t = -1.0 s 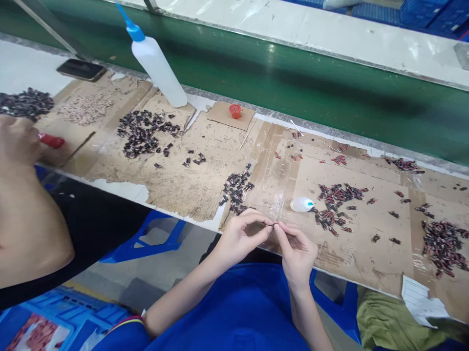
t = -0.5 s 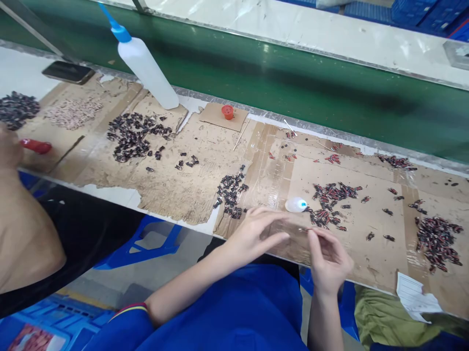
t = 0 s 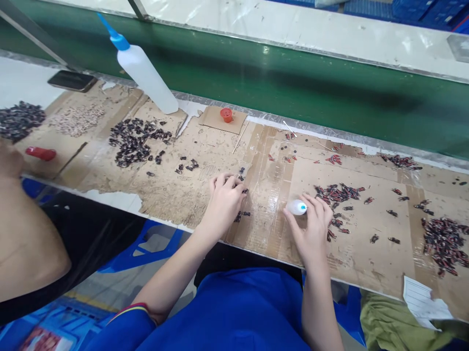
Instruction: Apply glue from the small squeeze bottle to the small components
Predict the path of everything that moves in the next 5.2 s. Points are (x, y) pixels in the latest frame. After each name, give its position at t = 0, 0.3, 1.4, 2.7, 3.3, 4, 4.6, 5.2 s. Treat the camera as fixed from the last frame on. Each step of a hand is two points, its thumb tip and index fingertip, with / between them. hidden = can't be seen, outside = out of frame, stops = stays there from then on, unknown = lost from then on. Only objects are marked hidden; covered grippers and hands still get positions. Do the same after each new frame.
small squeeze bottle with blue tip: (296, 207) (310, 222) (296, 224) (306, 222) (272, 202) (267, 205) stops
small black component: hidden (248, 190) (263, 221) (263, 220) (263, 222) (261, 221) (262, 222) (268, 229)
tiny red component: hidden hidden hidden hidden (271, 157) (265, 221) (280, 224) (272, 229)
left hand: (243, 190)/(247, 193) (248, 189)/(252, 191) (258, 219)/(263, 218) (259, 218)/(263, 219) (268, 153)/(272, 156) (259, 221)/(265, 224) (261, 222)/(266, 218) (264, 231)/(270, 229)
right hand: (285, 212)/(298, 197) (308, 226)/(303, 213) (290, 218)/(287, 221) (298, 219)/(300, 218) (264, 203)/(273, 198) (267, 222)/(265, 221) (283, 223)/(275, 217) (272, 230)/(269, 229)

